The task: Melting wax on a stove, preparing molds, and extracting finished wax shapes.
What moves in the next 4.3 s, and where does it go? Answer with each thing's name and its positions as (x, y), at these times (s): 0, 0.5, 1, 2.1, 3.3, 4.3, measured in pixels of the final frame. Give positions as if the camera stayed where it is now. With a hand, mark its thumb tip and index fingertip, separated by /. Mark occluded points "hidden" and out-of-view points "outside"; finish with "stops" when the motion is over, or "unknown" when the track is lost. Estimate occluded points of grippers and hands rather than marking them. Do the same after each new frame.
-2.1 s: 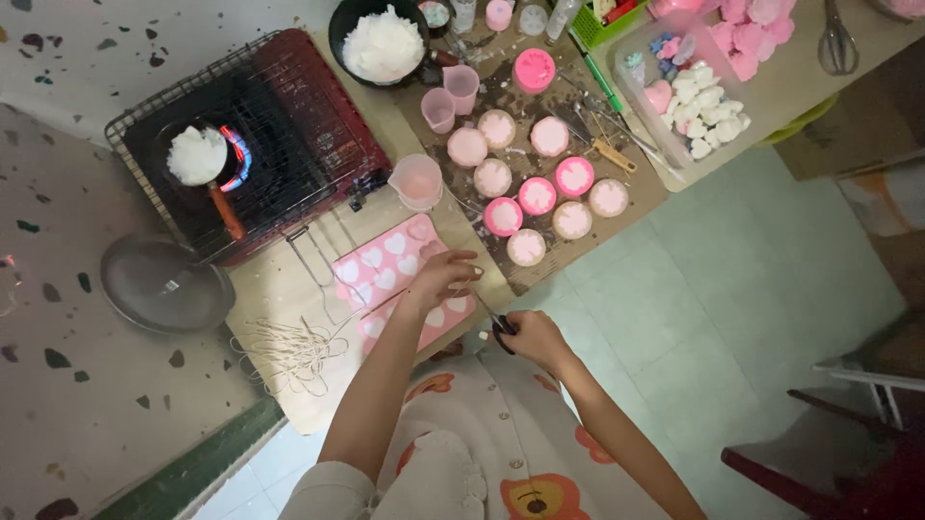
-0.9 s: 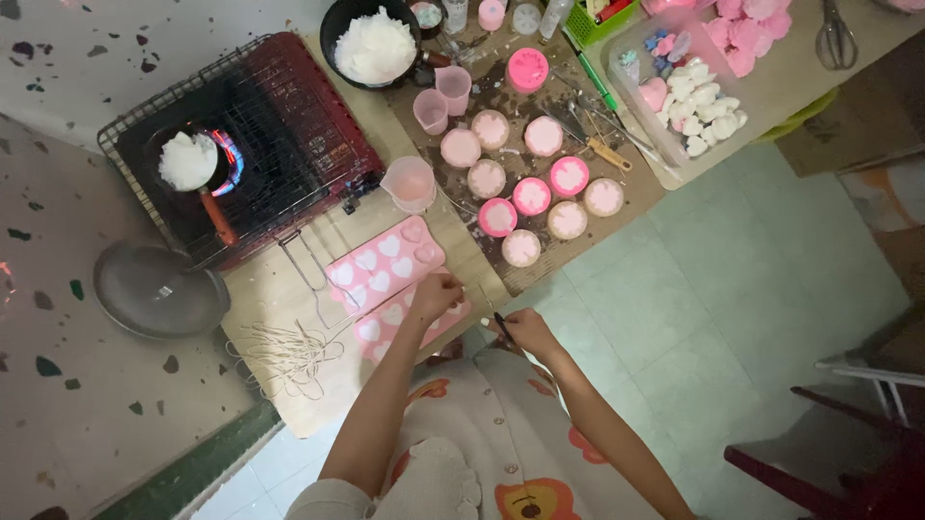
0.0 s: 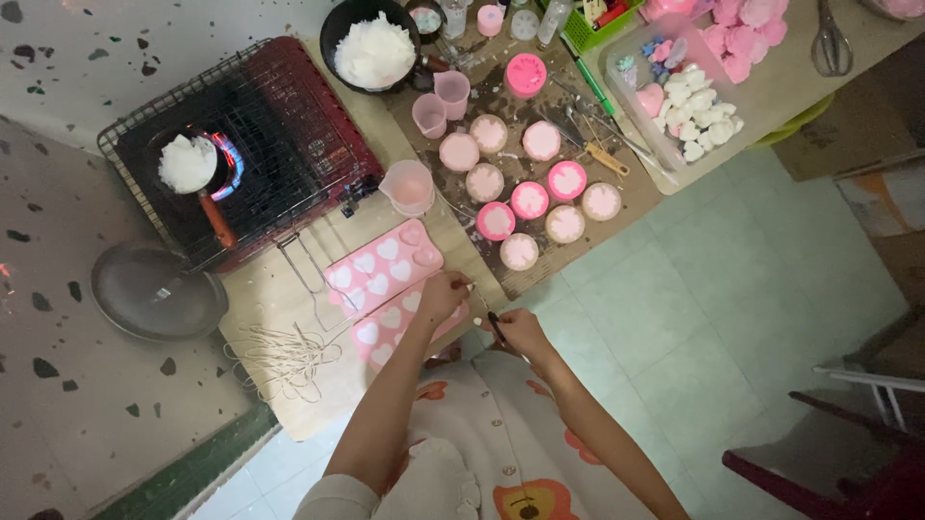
left hand: (466, 289)/(468, 284) (465, 292)/(471, 284) (452, 289)/(454, 282) (460, 291)/(461, 284) (445, 280)/(448, 273) (452, 293)/(451, 288)

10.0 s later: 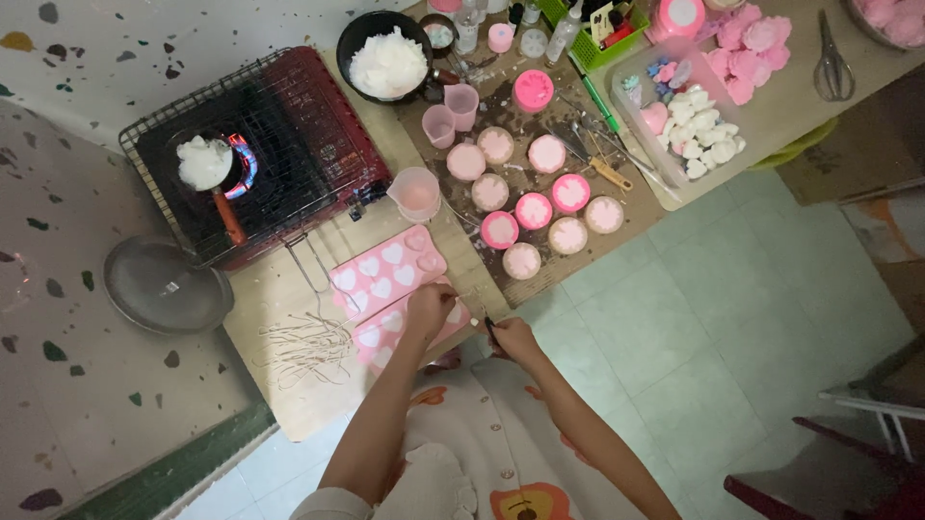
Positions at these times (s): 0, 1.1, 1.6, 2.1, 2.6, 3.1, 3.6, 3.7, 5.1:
left hand: (452, 300)/(455, 293) (453, 303)/(454, 296) (454, 300)/(458, 291) (457, 303)/(459, 295) (447, 307)/(448, 300) (425, 309)/(424, 301) (248, 366)/(251, 362) (228, 368)/(230, 365) (471, 298)/(472, 291)

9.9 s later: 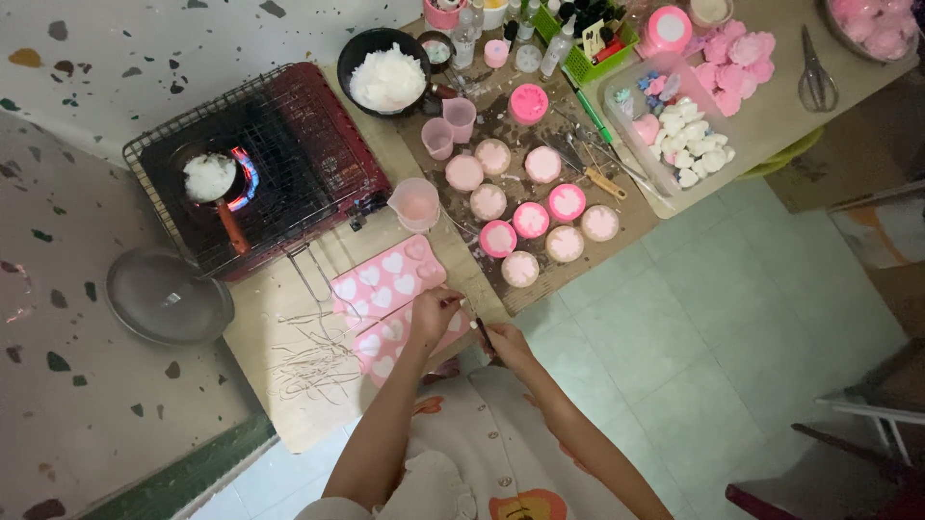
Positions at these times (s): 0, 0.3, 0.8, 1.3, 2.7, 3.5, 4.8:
black-handled scissors: (481, 329) (481, 329) (483, 327) (481, 335) (500, 331) (479, 343) (497, 344)
left hand: (457, 301)/(460, 294) (459, 302)/(462, 295) (453, 311)/(455, 303) (453, 305)/(455, 298) (438, 312)/(438, 306) (447, 312)/(448, 308) (382, 331)/(380, 324)
right hand: (478, 324)/(483, 346) (480, 324)/(482, 345) (485, 323)/(481, 339) (481, 329)/(483, 350) (495, 324)/(496, 344) (476, 341)/(477, 355) (491, 338)/(494, 358)

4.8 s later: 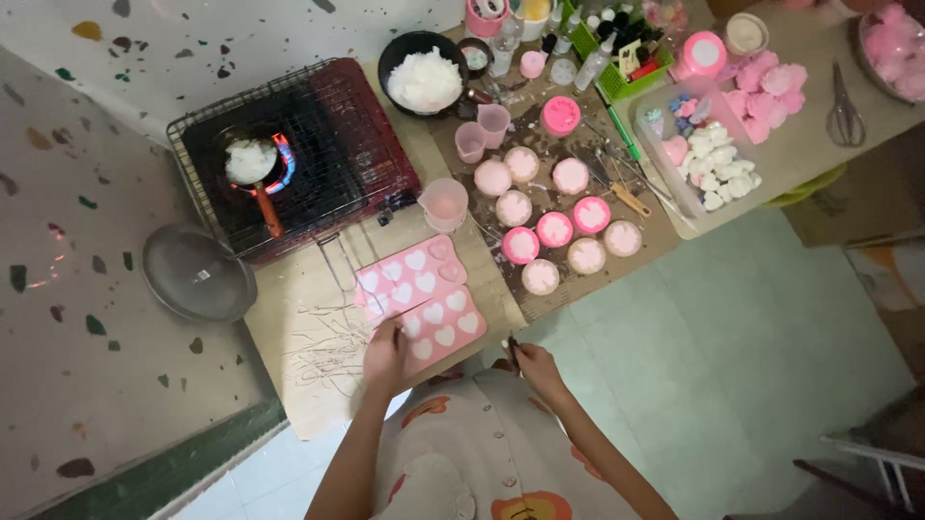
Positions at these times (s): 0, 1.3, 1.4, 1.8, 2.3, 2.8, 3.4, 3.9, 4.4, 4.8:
black-handled scissors: (513, 351) (359, 368) (317, 377) (311, 359) stops
pink silicone heart mold: (410, 279) (410, 279) (410, 279) (410, 279) (399, 280) (424, 273) (464, 272) (318, 325) (443, 258) (480, 234)
left hand: (402, 329)/(400, 322) (349, 371)/(358, 358) (313, 374)/(314, 365) (314, 363)/(294, 356) (403, 352)/(397, 348) (431, 336)/(447, 337) (369, 268)/(399, 241) (256, 323)/(276, 294) (409, 236)/(418, 225) (457, 216)/(461, 205)
right hand: (508, 344)/(509, 364) (440, 374)/(442, 366) (464, 341)/(466, 333) (455, 260)/(460, 253) (431, 259)/(430, 256) (429, 262)/(433, 253) (535, 294)/(519, 264) (594, 250)/(589, 251) (635, 195)/(649, 182) (635, 183)/(638, 180)

